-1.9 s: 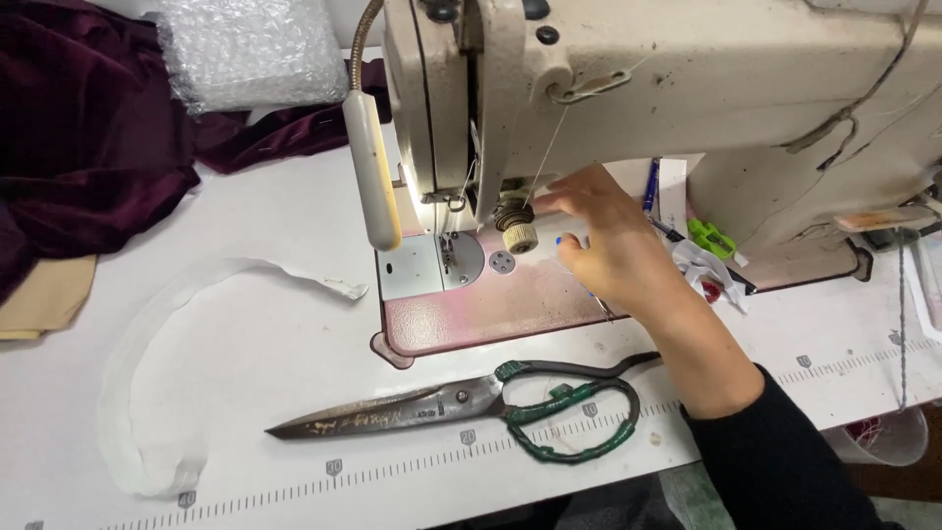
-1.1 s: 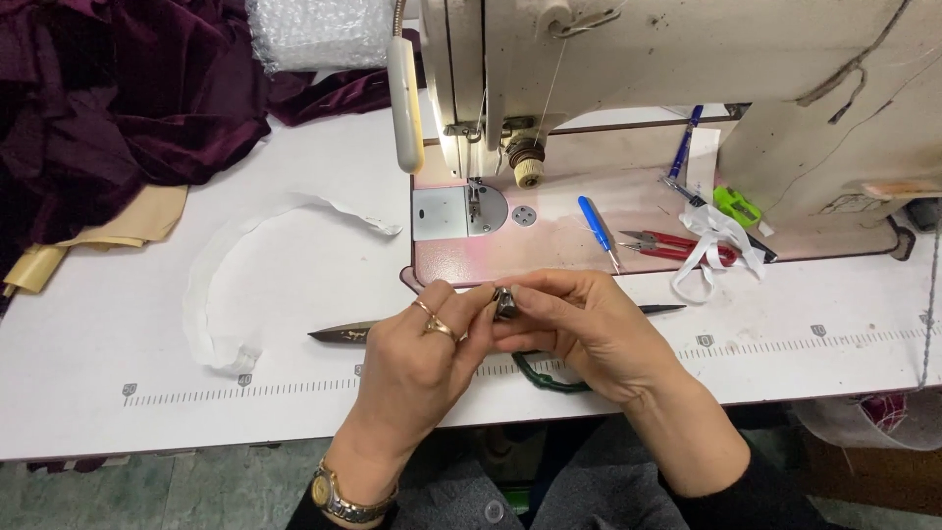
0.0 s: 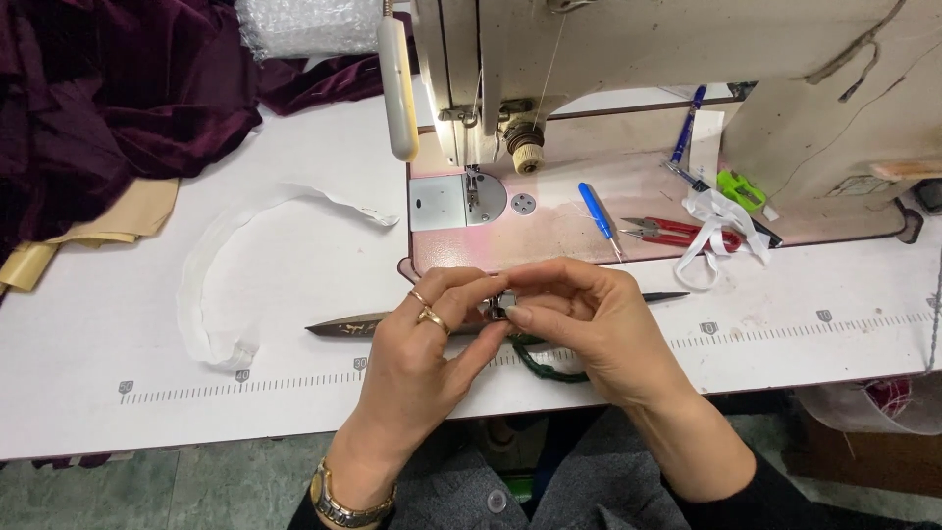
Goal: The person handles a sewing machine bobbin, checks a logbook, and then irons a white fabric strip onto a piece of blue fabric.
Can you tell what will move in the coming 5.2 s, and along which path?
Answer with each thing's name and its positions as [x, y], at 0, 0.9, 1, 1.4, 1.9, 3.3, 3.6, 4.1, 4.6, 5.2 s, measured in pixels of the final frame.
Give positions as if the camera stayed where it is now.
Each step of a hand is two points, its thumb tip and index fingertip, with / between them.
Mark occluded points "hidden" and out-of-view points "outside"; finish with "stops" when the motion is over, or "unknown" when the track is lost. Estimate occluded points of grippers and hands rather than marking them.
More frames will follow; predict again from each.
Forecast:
left hand: [502, 319]/[503, 278] [496, 316]/[490, 290] [495, 316]/[488, 291] [496, 313]/[486, 286] [507, 335]/[501, 299] [493, 319]/[494, 286] [490, 318]/[494, 287] [489, 313]/[497, 288] [512, 327]/[504, 285] [500, 312]/[507, 278]
right hand: [515, 317]/[508, 279] [511, 313]/[505, 320] [514, 307]/[507, 317] [511, 308]/[506, 315] [512, 325]/[506, 286] [533, 309]/[516, 285] [533, 304]/[529, 295] [532, 301]/[532, 305] [523, 302]/[528, 306] [517, 303]/[528, 307]

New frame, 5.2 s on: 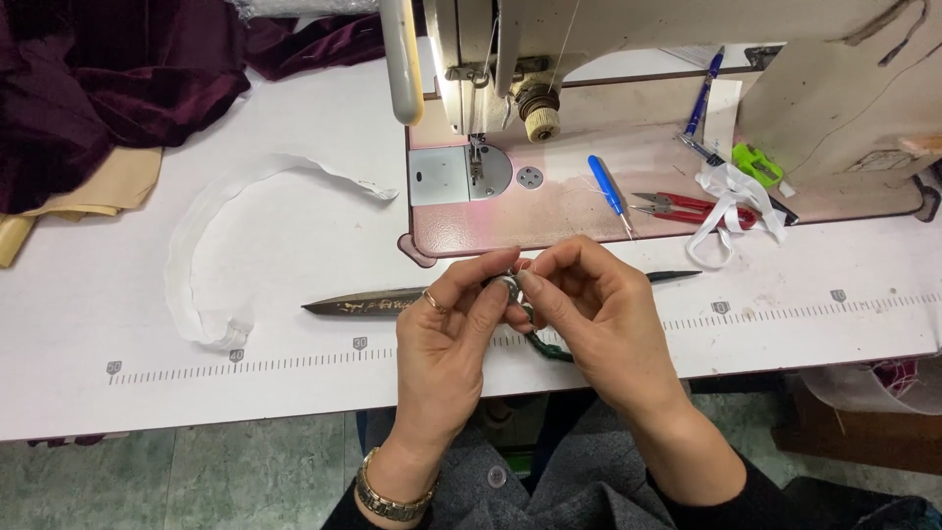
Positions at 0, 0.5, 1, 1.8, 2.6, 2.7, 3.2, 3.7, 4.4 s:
metal bobbin case: [503, 287] [493, 288] [490, 290] [491, 292] [490, 289] [490, 289] [496, 295] [507, 305] [513, 306]
left hand: [506, 290]/[513, 255] [508, 302]/[502, 254] [503, 305]/[494, 251] [490, 299]/[493, 252] [494, 301]/[499, 257] [496, 300]/[499, 255] [496, 300]/[503, 264] [510, 315]/[484, 283] [509, 313]/[512, 268]
right hand: [523, 281]/[534, 285] [530, 277]/[541, 283] [529, 289]/[526, 261] [534, 286]/[537, 289] [523, 296]/[525, 302] [522, 297]/[525, 301] [531, 284]/[538, 291] [518, 277]/[526, 284] [521, 272]/[535, 279]

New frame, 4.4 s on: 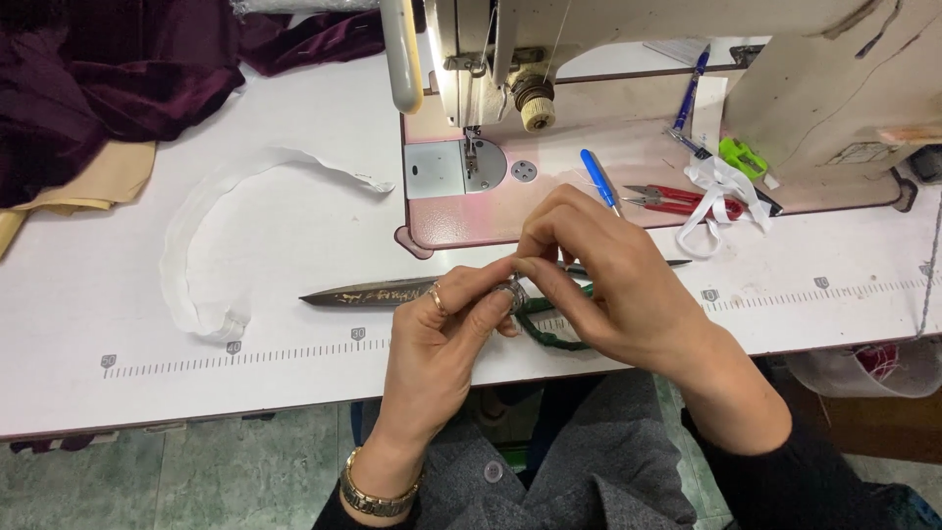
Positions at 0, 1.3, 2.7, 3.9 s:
metal bobbin case: [511, 293] [519, 275] hidden hidden
left hand: [507, 300]/[510, 257] [525, 314]/[504, 256] unknown
right hand: [520, 257]/[533, 264] [529, 232]/[538, 245] [546, 145]/[540, 142] [510, 166]/[507, 164]

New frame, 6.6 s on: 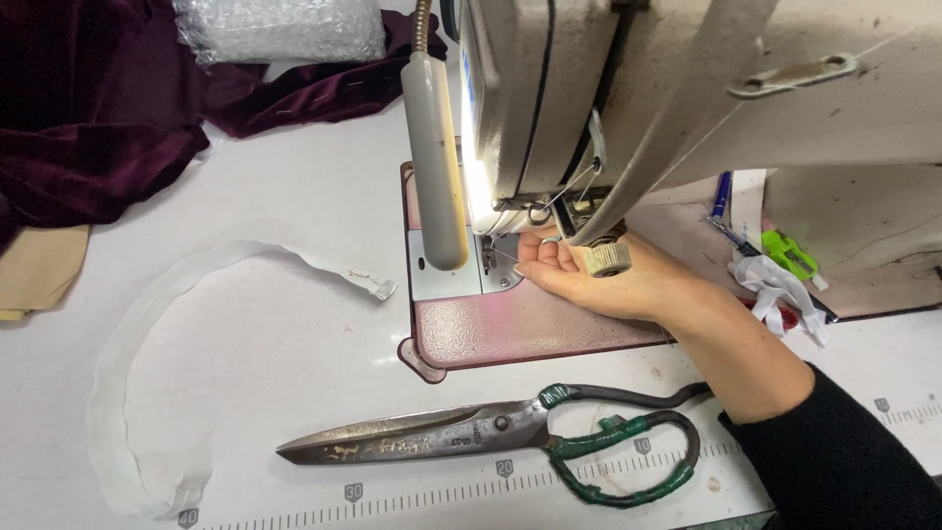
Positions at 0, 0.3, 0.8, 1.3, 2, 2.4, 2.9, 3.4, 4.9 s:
white sewing thread: [505, 256] [510, 256] [548, 273] [628, 287] [556, 290] [487, 271] [513, 283] [615, 299] [517, 259]
right hand: [525, 270]/[548, 276] [536, 278]/[543, 275] [587, 300]/[594, 322] [748, 292]/[727, 297] [752, 278]/[734, 273] [505, 266]/[511, 260] [529, 275]/[527, 281] [681, 309]/[648, 294] outside

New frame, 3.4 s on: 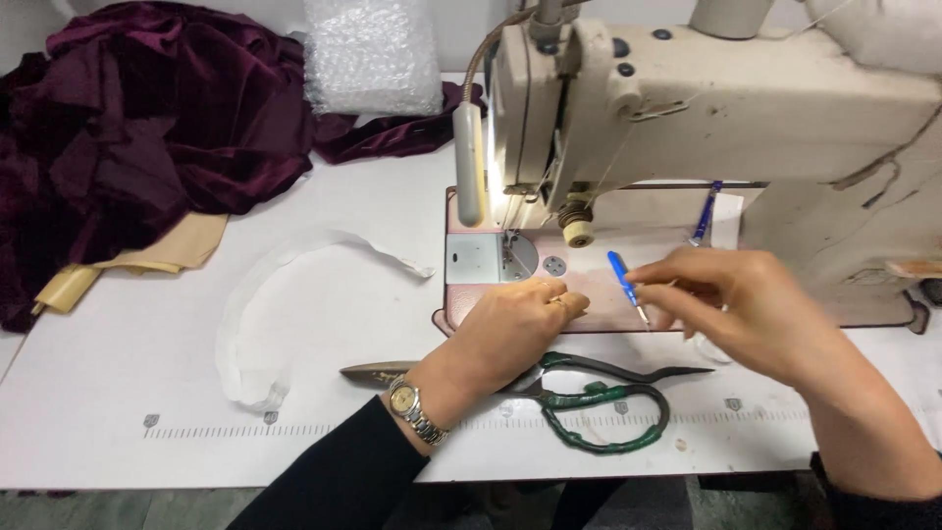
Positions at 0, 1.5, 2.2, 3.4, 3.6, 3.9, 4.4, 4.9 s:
white sewing thread: [601, 294] [530, 267] [531, 275] [535, 273] [538, 272] [537, 274] [537, 299] [583, 303]
left hand: [564, 315]/[574, 309] [561, 309]/[551, 317] [562, 320]/[563, 322] [571, 326]/[566, 330] [581, 339]/[577, 340] [604, 370]/[588, 375] [606, 376]/[584, 380] [605, 387]/[607, 389]
right hand: [645, 296]/[623, 288] outside outside unknown

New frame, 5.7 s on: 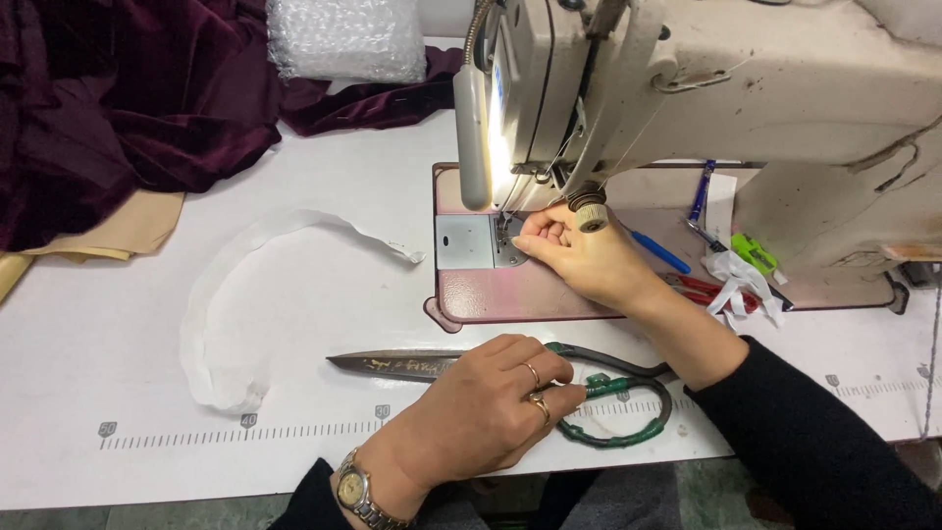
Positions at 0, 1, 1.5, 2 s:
white sewing thread: [518, 247] [490, 260] [509, 306] [510, 300]
left hand: [567, 395]/[575, 395] [468, 296]/[474, 288] [504, 396]/[508, 380] [491, 387]/[497, 371]
right hand: [519, 241]/[529, 252] [560, 229]/[556, 223] [512, 252]/[528, 233] [537, 236]/[539, 249]

